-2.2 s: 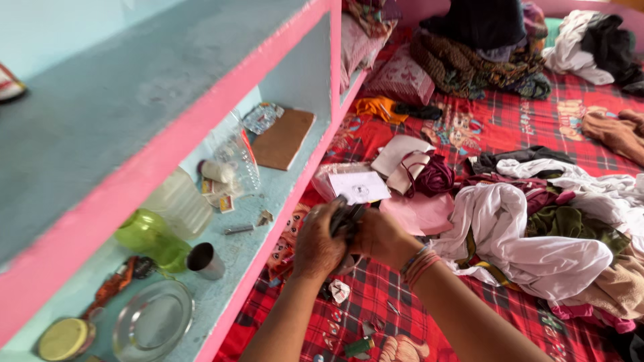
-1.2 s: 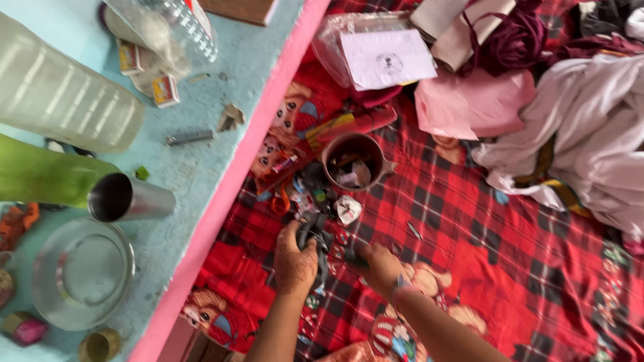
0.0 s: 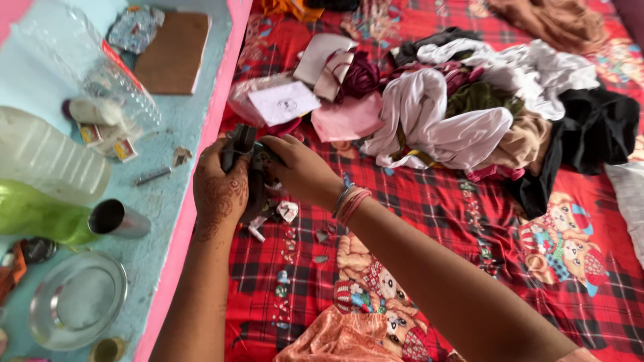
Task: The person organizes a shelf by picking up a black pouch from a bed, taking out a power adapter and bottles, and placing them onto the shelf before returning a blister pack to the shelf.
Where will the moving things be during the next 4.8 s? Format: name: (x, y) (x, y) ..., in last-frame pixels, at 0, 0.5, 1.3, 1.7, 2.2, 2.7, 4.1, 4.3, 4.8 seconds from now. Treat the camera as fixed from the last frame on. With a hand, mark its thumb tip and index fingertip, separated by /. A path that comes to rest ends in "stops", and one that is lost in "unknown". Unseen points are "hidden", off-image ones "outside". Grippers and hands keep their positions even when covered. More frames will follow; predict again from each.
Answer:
dark grey cloth: (245, 161) (218, 155) (195, 144) (176, 109) (159, 104) (175, 118) (162, 102) (155, 101) (151, 121)
small dark green bottle: (264, 153) (249, 147) (247, 126) (233, 122) (223, 111) hidden hidden hidden (252, 109)
left hand: (247, 150)/(236, 139) (218, 141)/(218, 129) (189, 125)/(180, 119) (197, 123)/(187, 106) (177, 114)/(173, 93) (214, 137)/(192, 121) (215, 130)/(196, 109) (216, 127)/(197, 101) (141, 93)/(108, 84)
right hand: (265, 162)/(257, 136) (249, 148)/(234, 139) (252, 121)/(234, 117) (242, 115)/(224, 113) (205, 136)/(214, 118) (223, 104)/(204, 92) (245, 91)/(230, 103) (231, 106)/(219, 113) (240, 122)/(228, 99)

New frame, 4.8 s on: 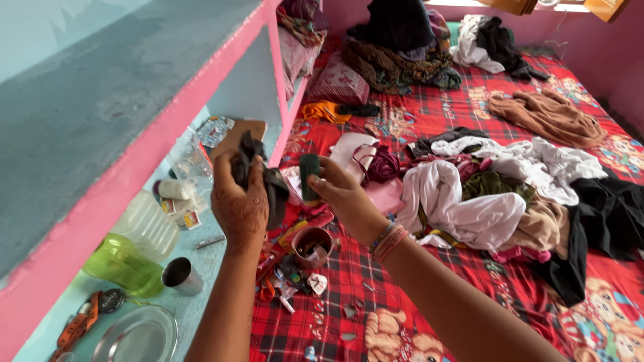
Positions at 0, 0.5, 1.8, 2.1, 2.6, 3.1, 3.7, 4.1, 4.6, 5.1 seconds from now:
dark grey cloth: (260, 176) (284, 172) (300, 201) (301, 197) (299, 195) (283, 197) (70, 179) (54, 167) (57, 186) outside
small dark green bottle: (310, 176) hidden (302, 163) (304, 151) (307, 152) (289, 145) (127, 110) outside outside outside
left hand: (259, 159)/(240, 154) (292, 191)/(289, 172) (278, 174)/(271, 172) (277, 169)/(274, 169) (279, 166)/(274, 168) (258, 164)/(260, 165) (31, 138)/(1, 134) outside (9, 153)/outside outside
right hand: (312, 179)/(303, 166) (310, 189)/(302, 164) (316, 156)/(307, 162) (318, 143)/(312, 144) (319, 144)/(316, 143) (299, 137)/(302, 127) (149, 108)/(159, 88) (42, 129)/(34, 89) outside outside

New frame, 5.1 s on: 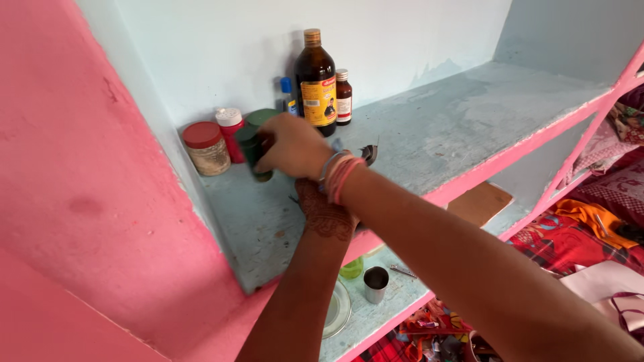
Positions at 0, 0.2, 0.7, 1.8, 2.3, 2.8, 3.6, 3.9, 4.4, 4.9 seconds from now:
dark grey cloth: (357, 166) (375, 195) (399, 170) (398, 173) (399, 172) (431, 185) (554, 310) (538, 338) (488, 358) (471, 346)
small dark green bottle: (253, 152) (316, 116) (386, 108) (358, 106) stops
brown mug with small items: (483, 349) (483, 349) (483, 349) (483, 349) (483, 349) (483, 349) (483, 349) (483, 349) (483, 349) (503, 349)
left hand: (349, 175)/(339, 162) (357, 171)/(345, 159) (380, 146)/(377, 141) (383, 149)/(374, 139) (380, 145)/(374, 137) (425, 151)/(421, 142) (541, 313)/(550, 290) (529, 331)/(535, 308) (479, 342)/(471, 321) (465, 337)/(456, 316)
right hand: (260, 170)/(262, 145) (315, 132)/(312, 112) (387, 120)/(394, 108) (365, 123)/(367, 108) (369, 119)/(383, 104) (479, 154)/(481, 155) outside outside outside outside

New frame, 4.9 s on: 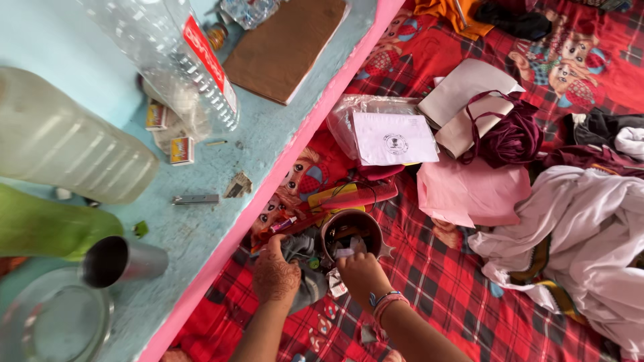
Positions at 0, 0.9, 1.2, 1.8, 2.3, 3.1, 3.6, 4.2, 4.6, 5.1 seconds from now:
dark grey cloth: (304, 269) (318, 208) (331, 208) (301, 244) (308, 282) outside hidden outside hidden hidden
black power adapter with cord: hidden hidden hidden (322, 231) (399, 243) outside outside outside outside outside
brown mug with small items: (352, 236) (392, 230) (375, 244) stops
left hand: (295, 261)/(282, 237) (322, 188)/(309, 174) (332, 199)/(329, 185) (298, 239)/(288, 213) (307, 262)/(296, 230) outside unknown
right hand: (354, 278)/(349, 262) (369, 227)/(374, 224) (359, 229)/(360, 226) (318, 242)/(334, 234) (396, 250)/(405, 240) outside outside outside outside outside

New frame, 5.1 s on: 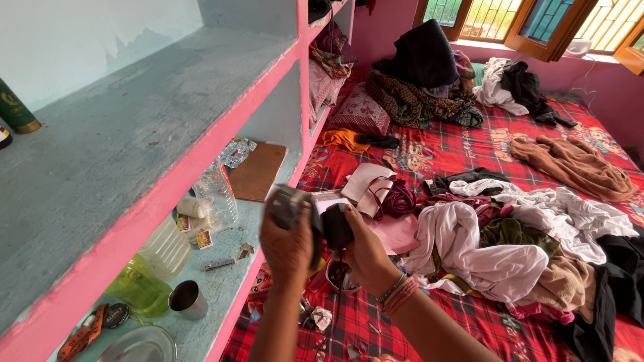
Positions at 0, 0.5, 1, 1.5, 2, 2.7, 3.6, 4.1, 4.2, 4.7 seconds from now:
dark grey cloth: (296, 213) (315, 206) (326, 211) (327, 213) (326, 215) (324, 237) (349, 244) (325, 230) (327, 226) (331, 228)
black power adapter with cord: (337, 226) (340, 225) (347, 223) (344, 223) (347, 223) (353, 215) (363, 222) (354, 230) stops
left hand: (306, 199)/(284, 189) (319, 205)/(307, 202) (330, 207)/(321, 206) (333, 212)/(321, 210) (336, 211)/(322, 216) (336, 227)/(324, 229) (353, 234)/(336, 234) (332, 221)/(323, 219) (338, 225)/(327, 211) (339, 238)/(329, 216)
right hand: (349, 211)/(331, 220) (351, 208)/(332, 217) (357, 207)/(337, 213) (352, 213)/(337, 211) (347, 214)/(337, 216) (361, 209)/(357, 204) (367, 208)/(350, 215) (360, 209)/(346, 219) (357, 209)/(347, 224) (353, 207)/(338, 209)

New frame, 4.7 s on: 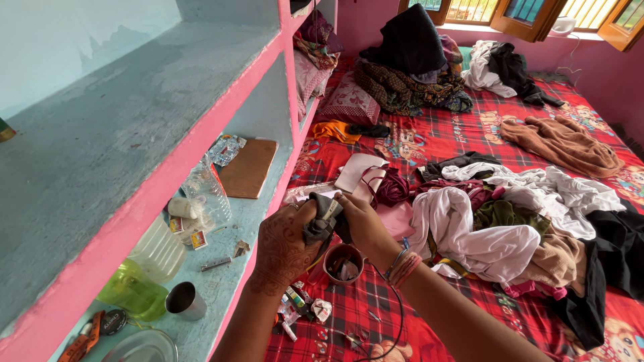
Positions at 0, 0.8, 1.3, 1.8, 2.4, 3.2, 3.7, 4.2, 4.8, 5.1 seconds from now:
dark grey cloth: (320, 218) (303, 231) (300, 230) (324, 229) (319, 220) (325, 228) (336, 239) (347, 237) (339, 231) (334, 235)
black power adapter with cord: (341, 223) (330, 217) (339, 207) (336, 207) (334, 200) (334, 202) (338, 207) (337, 208) (335, 190) (333, 195)
left hand: (329, 228)/(317, 207) (322, 234)/(315, 227) (306, 230)/(294, 223) (319, 238)/(315, 225) (313, 230)/(310, 209) (321, 244)/(323, 220) (336, 254)/(337, 230) (352, 273)/(353, 238) (352, 256)/(335, 217) (346, 257)/(327, 223)
right hand: (341, 196)/(326, 199) (333, 198)/(330, 200) (344, 197)/(340, 195) (332, 204)/(329, 200) (331, 201)/(328, 196) (344, 193)/(338, 192) (346, 195)/(333, 211) (345, 195)/(324, 209) (349, 181)/(335, 183) (345, 184)/(332, 187)

